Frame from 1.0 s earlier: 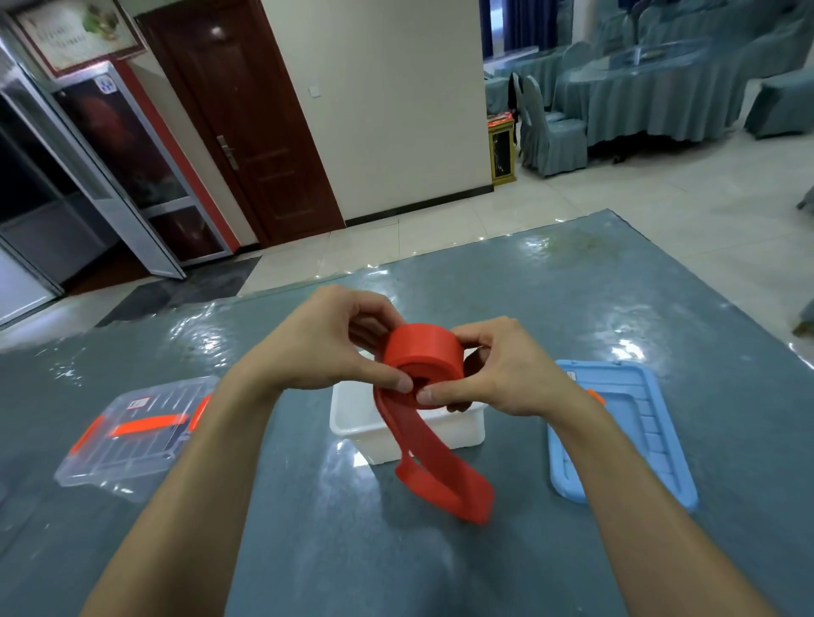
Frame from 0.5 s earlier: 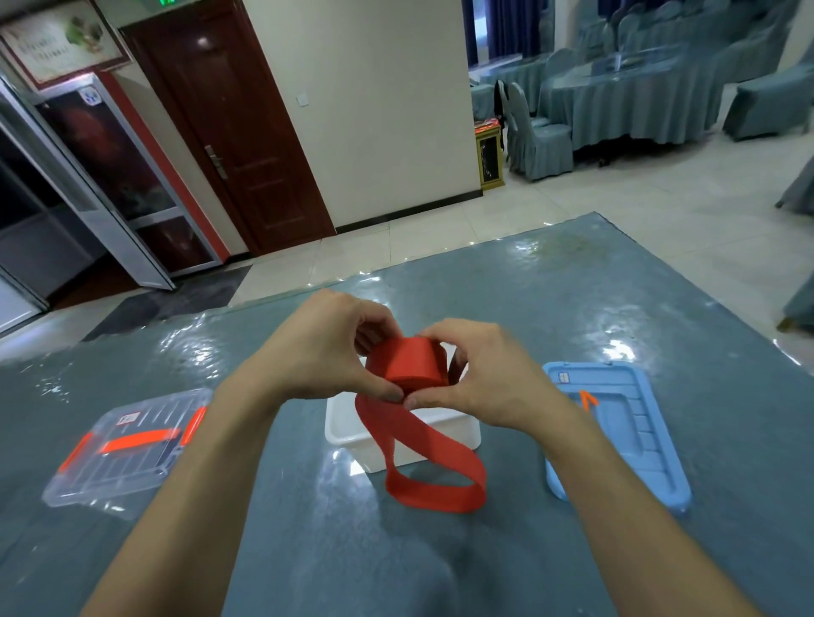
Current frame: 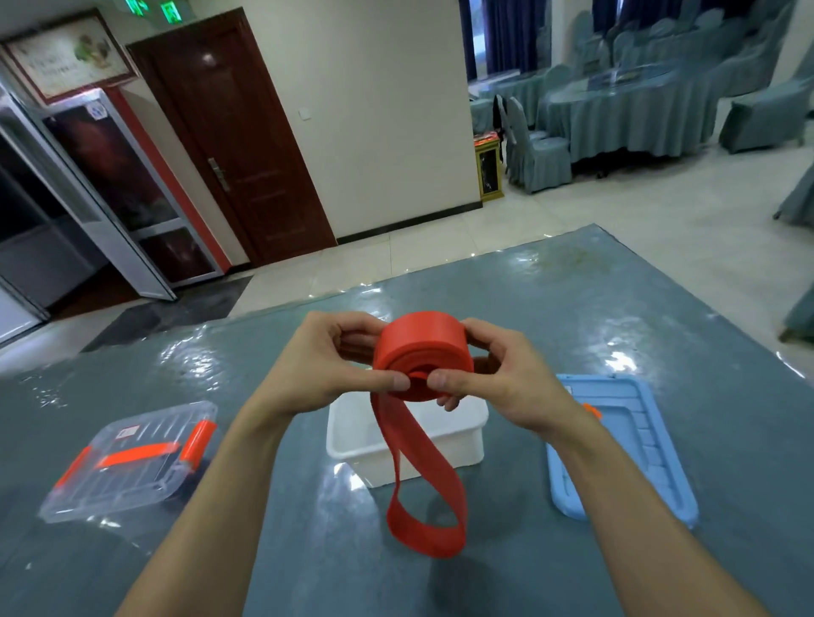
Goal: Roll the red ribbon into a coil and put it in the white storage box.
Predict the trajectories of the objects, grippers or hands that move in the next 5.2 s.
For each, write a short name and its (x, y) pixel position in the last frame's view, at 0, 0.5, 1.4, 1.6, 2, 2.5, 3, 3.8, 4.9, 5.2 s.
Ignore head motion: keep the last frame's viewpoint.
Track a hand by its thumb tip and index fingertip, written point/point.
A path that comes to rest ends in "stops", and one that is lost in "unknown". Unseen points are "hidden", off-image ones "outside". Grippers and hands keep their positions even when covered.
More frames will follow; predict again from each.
red ribbon: (422, 360) (411, 392) (418, 395) (409, 400) (411, 395) (408, 411) (404, 409) (384, 446) (332, 389) (362, 362)
left hand: (408, 386)/(398, 344) (408, 419)/(416, 352) (405, 425)/(397, 377) (400, 425)/(393, 378) (390, 424)/(395, 372) (404, 443)/(378, 401) (393, 425)/(384, 379) (375, 474)/(364, 423) (322, 388)/(322, 359) (353, 362)/(345, 349)
right hand: (427, 380)/(432, 342) (413, 417)/(421, 385) (415, 432)/(419, 391) (402, 437)/(422, 399) (400, 419)/(415, 384) (405, 451)/(413, 394) (405, 433)/(411, 384) (381, 473)/(400, 435) (344, 388)/(361, 397) (370, 363)/(383, 381)

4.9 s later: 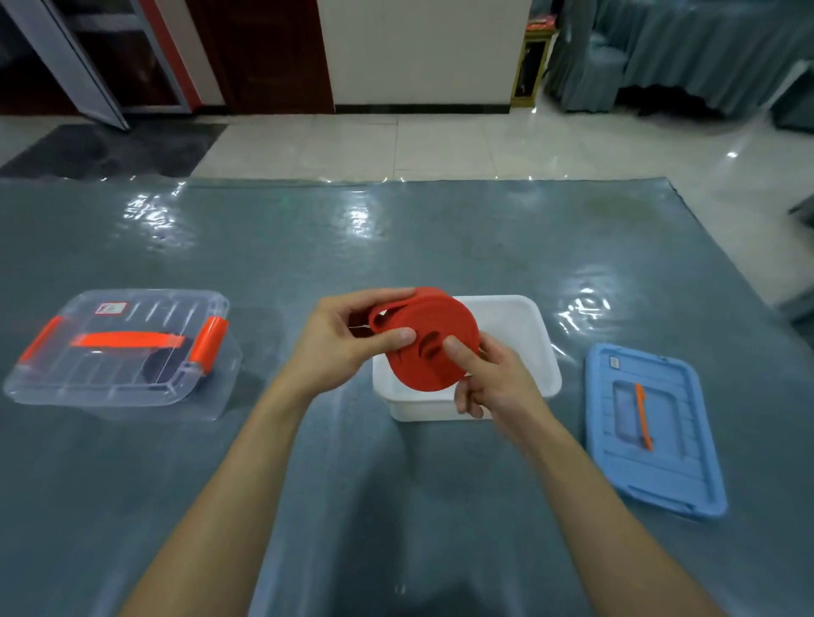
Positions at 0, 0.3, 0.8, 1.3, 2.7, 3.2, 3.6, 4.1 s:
red ribbon: (430, 340) (460, 308) (465, 341) (456, 369) (469, 381) (469, 381) hidden hidden
blue lid with orange handle: (653, 425) (653, 425) (653, 425) (653, 425) (664, 379) (459, 330) (458, 349) (455, 348)
left hand: (411, 333)/(410, 293) (449, 306)/(431, 283) (455, 339)/(445, 317) (454, 370)/(446, 352) (543, 284)/(521, 286) (379, 364)/(369, 354) (376, 379)/(366, 363) (377, 373)/(368, 364)
right hand: (441, 339)/(442, 345) (462, 309)/(461, 327) (461, 380)/(480, 334) (460, 404)/(485, 369) (699, 368)/(694, 380) (472, 308)/(472, 314) (474, 336)/(471, 341) (492, 354)/(545, 327)

